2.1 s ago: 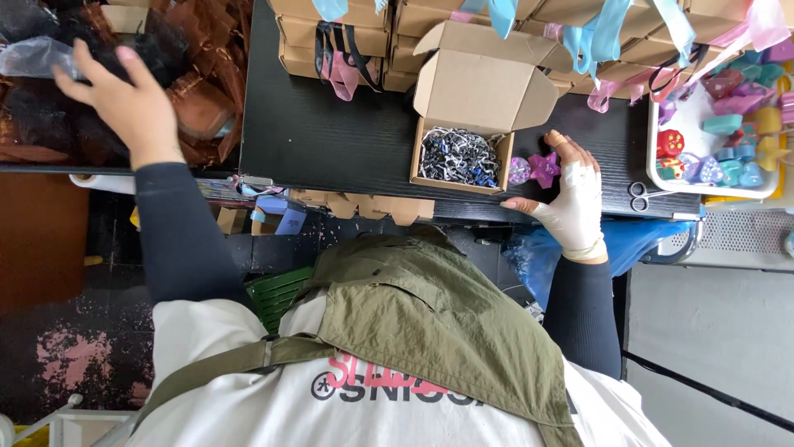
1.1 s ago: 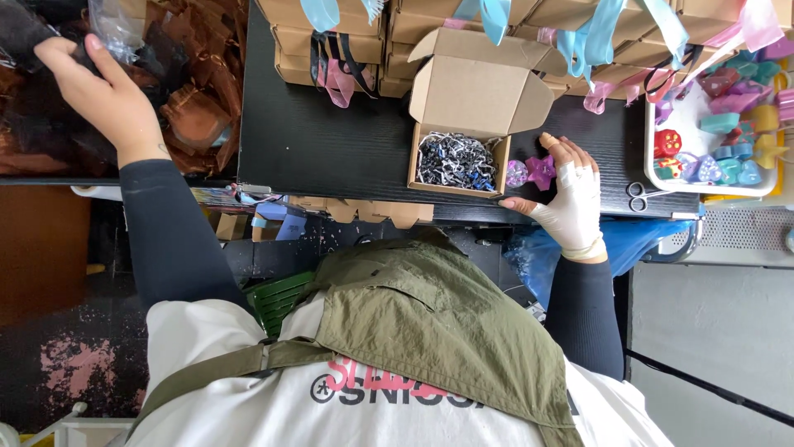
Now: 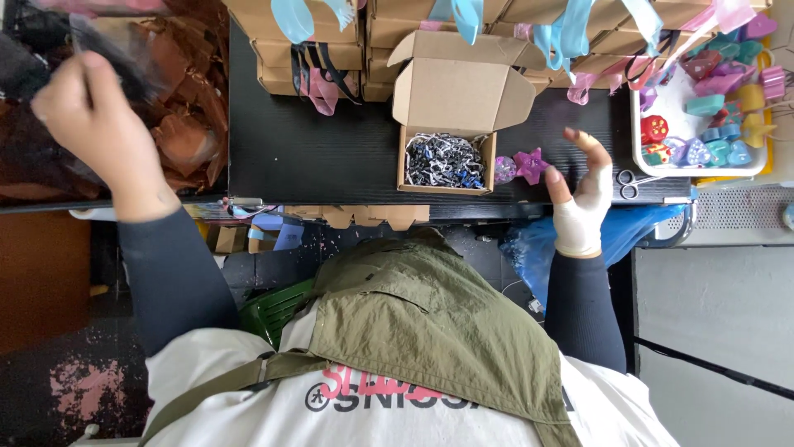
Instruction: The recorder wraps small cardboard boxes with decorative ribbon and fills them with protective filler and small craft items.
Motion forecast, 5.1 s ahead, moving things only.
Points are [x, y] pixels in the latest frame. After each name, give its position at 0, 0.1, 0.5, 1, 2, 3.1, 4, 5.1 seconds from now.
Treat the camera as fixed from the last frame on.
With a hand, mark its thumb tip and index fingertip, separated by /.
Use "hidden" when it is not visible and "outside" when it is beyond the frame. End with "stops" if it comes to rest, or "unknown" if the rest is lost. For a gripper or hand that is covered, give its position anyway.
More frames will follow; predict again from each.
round purple trinket: [504, 169] [504, 169] [504, 169] [504, 169] [504, 169] [503, 164] [447, 226] [425, 224]
black organza pouch: [118, 72] [200, 102] [411, 227] [426, 224] [428, 262] [418, 236] [423, 227] [426, 225]
left hand: [101, 74]/[105, 70] [179, 100]/[182, 102] [408, 207]/[407, 217] [426, 218]/[416, 201] [425, 242]/[406, 228] [438, 256]/[428, 222] [432, 246]/[432, 205] [420, 191]/[436, 202]
right hand: [538, 175]/[571, 139] [543, 177]/[570, 153] [431, 238]/[452, 167] [449, 211]/[480, 171] [442, 265]/[457, 248] [498, 187]/[516, 138] [440, 258]/[460, 197] [443, 242]/[459, 214]

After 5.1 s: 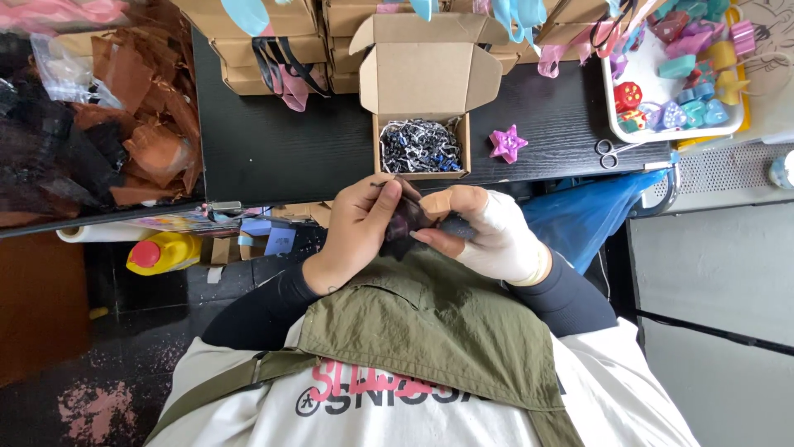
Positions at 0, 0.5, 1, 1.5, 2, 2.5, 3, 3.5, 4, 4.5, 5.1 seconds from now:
round purple trinket: [402, 221] [388, 218] [385, 223] [397, 198] [411, 154] hidden hidden hidden [402, 154] stops
black organza pouch: [402, 222] [400, 212] [399, 223] [408, 192] [411, 149] [394, 151] [397, 149] stops
black organza pouch: hidden hidden hidden hidden hidden hidden hidden hidden [402, 202] [418, 194] [407, 216]
left hand: [394, 188]/[414, 198] [385, 175]/[396, 157] [373, 165]/[395, 175] [376, 160]/[388, 156] [393, 167]/[387, 170] [391, 170]/[385, 171] [371, 185]/[370, 183] [331, 178]/[342, 182] [379, 199]/[385, 169] [413, 202]/[406, 178] [421, 229]/[413, 172]
right hand: [421, 237]/[432, 208] [418, 218]/[434, 174] [467, 269]/[486, 223] [413, 189]/[438, 125] [418, 129]/[400, 92] [413, 142]/[402, 114] [406, 167]/[385, 135] [411, 174]/[387, 161] [411, 215]/[446, 152] [438, 201]/[477, 152] [422, 217]/[432, 196]

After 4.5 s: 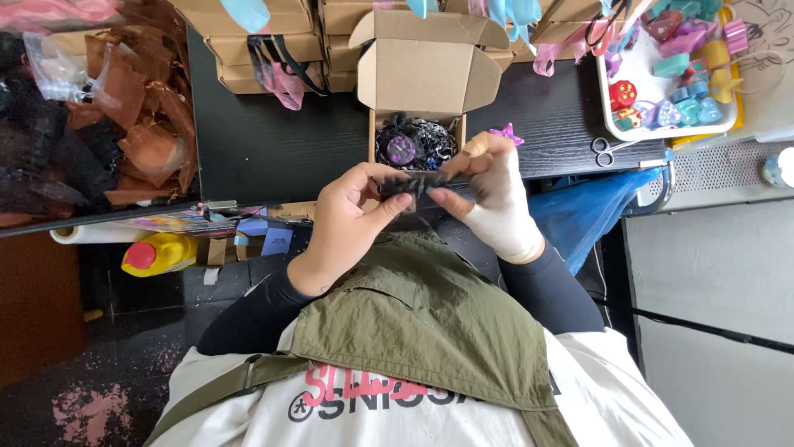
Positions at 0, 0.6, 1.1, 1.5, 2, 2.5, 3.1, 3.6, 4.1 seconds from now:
purple star trinket: [505, 138] [505, 138] [505, 138] [502, 144] [467, 200] [421, 219] [414, 207] [411, 219] [407, 230]
black organza pouch: [416, 192] [404, 215] [415, 231] [407, 213] [417, 211] [408, 218] [406, 210] [411, 216] [414, 219]
left hand: [410, 201]/[403, 177] [418, 228]/[410, 171] [427, 271]/[442, 228] [420, 234]/[419, 207] [417, 233]/[423, 195] [416, 241]/[413, 201] [433, 236]/[421, 195] [438, 258]/[434, 204] [395, 187]/[414, 205]
right hand: [436, 200]/[475, 150] [419, 216]/[430, 194] [447, 252]/[452, 219] [496, 169]/[527, 127] [469, 228]/[511, 182] [442, 237]/[437, 204] [418, 235]/[435, 214] [425, 223]/[442, 211] [439, 217]/[458, 203]

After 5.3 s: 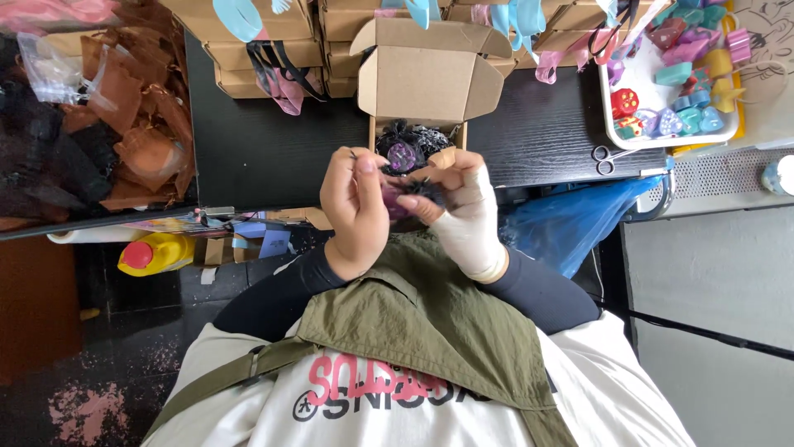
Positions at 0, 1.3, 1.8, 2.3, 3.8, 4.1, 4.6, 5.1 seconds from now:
small cardboard box: [419, 127] [419, 127] [406, 128] [408, 131] [407, 130] [417, 151] [426, 195] [434, 196]
round purple trinket: [401, 155] [401, 155] [401, 155] [401, 155] [401, 155] [397, 177] hidden hidden
purple star trinket: [395, 201] [451, 156] [424, 160] [431, 162] [431, 162] [434, 176] hidden hidden
black organza pouch: [398, 149] [398, 149] [398, 149] [398, 149] [398, 149] [395, 171] hidden hidden
black organza pouch: [407, 201] [456, 147] [426, 153] [439, 147] [426, 154] [435, 170] hidden hidden
left hand: [363, 159]/[376, 163] [372, 150]/[356, 151] [380, 186]/[377, 179] [423, 167]/[429, 151] [390, 177]/[313, 98] [416, 212]/[336, 118] [405, 210]/[389, 152] [417, 233]/[392, 154]
right hand: [405, 208]/[438, 163] [463, 130]/[495, 85] [424, 138]/[431, 101] [448, 149]/[469, 128] [472, 139]/[518, 87] [442, 193]/[509, 108] [447, 236]/[532, 193] [461, 221]/[567, 162]

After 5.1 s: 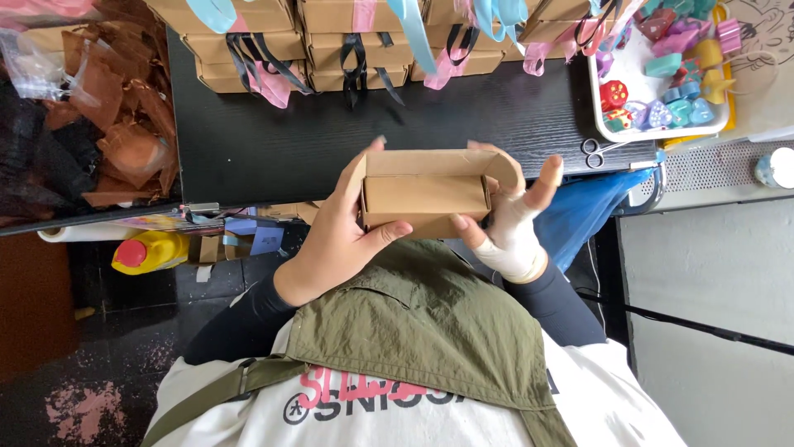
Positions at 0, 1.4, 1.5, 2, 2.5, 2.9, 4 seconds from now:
small cardboard box: [426, 195] [419, 199] [419, 199] [410, 205] [398, 205] [397, 171] [388, 136]
left hand: [409, 232]/[383, 152] [399, 216]/[362, 117] [399, 218]/[363, 116] [395, 226]/[354, 114] [380, 206]/[375, 172] [380, 207]/[369, 208] [227, 218]/[214, 222]
right hand: [454, 219]/[559, 159] [488, 175]/[554, 110] [483, 175]/[548, 101] [468, 180]/[515, 95] [474, 206]/[519, 117] [441, 205]/[492, 113] [409, 180]/[404, 115]

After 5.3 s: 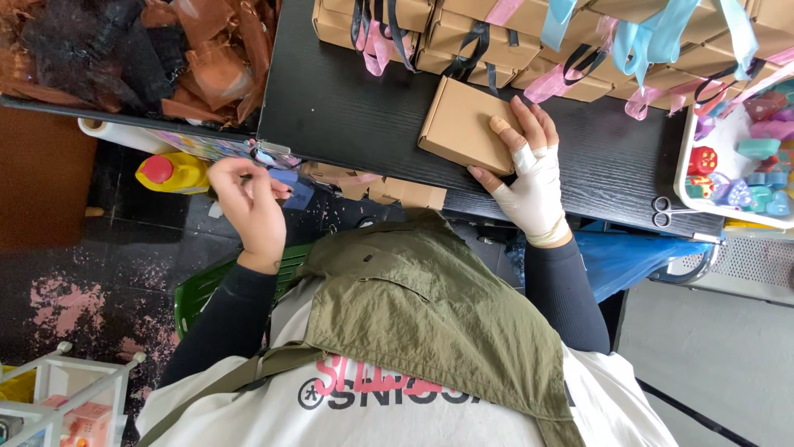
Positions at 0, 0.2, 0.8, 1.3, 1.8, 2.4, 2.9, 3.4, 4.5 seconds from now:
small cardboard box: [470, 127] [470, 127] [470, 127] [470, 127] [470, 127] [470, 127] [470, 127] [470, 127] [468, 190]
black ribbon: hidden hidden hidden [340, 217] [460, 217] [504, 217] [494, 203] [390, 152] hidden
left hand: [261, 168]/[250, 165] [266, 157]/[255, 157] [248, 145]/[244, 151] [331, 247]/[317, 256] [434, 204]/[443, 183] [416, 211]/[412, 200] [377, 179]/[365, 196] [367, 140]/[380, 127] [466, 176]/[465, 105]
right hand: [473, 173]/[495, 122] [473, 172]/[494, 121] [474, 172]/[495, 122] [475, 188]/[510, 140] [488, 233]/[493, 162] [613, 225]/[639, 192] [621, 226]/[636, 188] [521, 181]/[566, 110] [508, 195]/[488, 141]

